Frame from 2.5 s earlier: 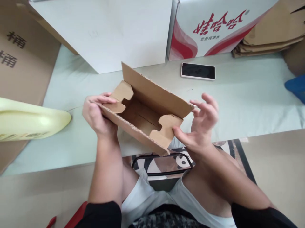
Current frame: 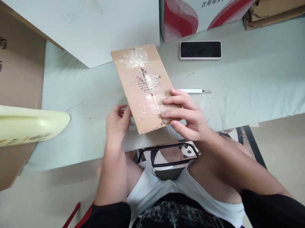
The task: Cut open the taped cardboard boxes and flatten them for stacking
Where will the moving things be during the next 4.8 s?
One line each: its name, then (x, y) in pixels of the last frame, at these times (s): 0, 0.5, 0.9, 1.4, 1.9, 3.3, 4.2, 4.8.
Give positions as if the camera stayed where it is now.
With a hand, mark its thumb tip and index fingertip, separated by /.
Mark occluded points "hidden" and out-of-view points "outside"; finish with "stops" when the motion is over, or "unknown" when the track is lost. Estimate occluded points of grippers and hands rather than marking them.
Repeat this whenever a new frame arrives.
small taped brown cardboard box: (144, 89) (135, 98) (137, 99) (153, 117) (153, 117) (165, 126) stops
white utility knife: (193, 91) (193, 91) (193, 91) (193, 91) (193, 91) hidden (185, 122) (184, 121)
left hand: (127, 105)/(123, 102) (135, 122)/(138, 105) (134, 127)/(141, 109) (134, 121)/(133, 99) (136, 124)/(134, 99) (148, 130)/(149, 104) stops
right hand: (171, 124)/(160, 119) (163, 134)/(153, 130) (174, 129)/(164, 108) (176, 125)/(169, 121) (180, 121)/(171, 114) unknown

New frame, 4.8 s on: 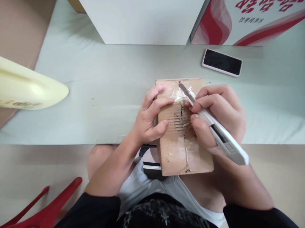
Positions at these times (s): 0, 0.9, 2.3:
white utility knife: (215, 125) (225, 129) (233, 138)
right hand: (196, 115)/(193, 117) (198, 117)/(199, 119) (201, 125)/(203, 128)

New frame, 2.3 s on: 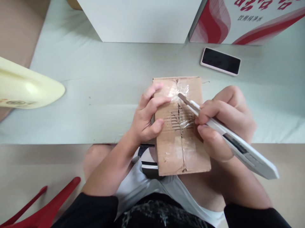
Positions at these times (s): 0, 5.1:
small taped brown cardboard box: (181, 126) (191, 130)
left hand: (163, 125)/(170, 101) (178, 127)/(176, 126)

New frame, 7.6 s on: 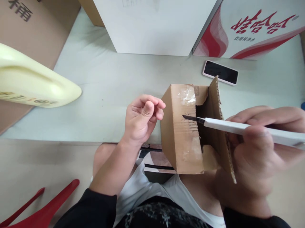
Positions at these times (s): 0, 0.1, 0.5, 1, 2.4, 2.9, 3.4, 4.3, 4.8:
small taped brown cardboard box: (195, 129) (195, 129) (195, 129) (195, 129) (195, 129) (195, 129) (198, 128) (198, 127) (190, 127)
white utility knife: (256, 131) (255, 131) (249, 130) (248, 129) (238, 129) (254, 126) (267, 124) hidden hidden
left hand: (157, 102)/(156, 106) (161, 103)/(158, 103) (163, 101)/(160, 95) (166, 106)/(158, 94) (159, 176)/(175, 172) (156, 127)/(158, 124) (174, 132)/(187, 121) (180, 133)/(196, 123) (193, 162)/(192, 156)

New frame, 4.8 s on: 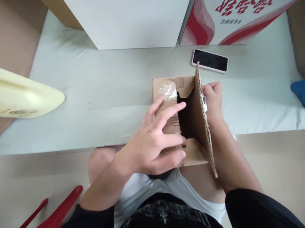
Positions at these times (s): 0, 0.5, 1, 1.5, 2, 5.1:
small taped brown cardboard box: (181, 122) (151, 89) (147, 74) (158, 78) (158, 73) (168, 122)
white utility knife: hidden (192, 96) (190, 86) stops
left hand: (185, 158)/(185, 151) (134, 116)/(127, 108) (108, 98)/(107, 93) (142, 113)/(141, 105) (141, 102)/(129, 95) (145, 111)/(142, 105)

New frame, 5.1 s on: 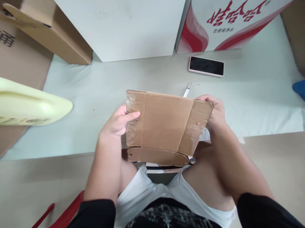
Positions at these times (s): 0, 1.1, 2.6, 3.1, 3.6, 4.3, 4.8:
small taped brown cardboard box: (166, 127) (140, 81) (144, 73) (145, 74) (147, 72) (232, 34) outside
right hand: (193, 102)/(196, 105) (177, 110)/(180, 113) (187, 106)/(190, 108) (185, 106)/(188, 109) (184, 107)/(188, 110) (231, 107)/(234, 108) outside

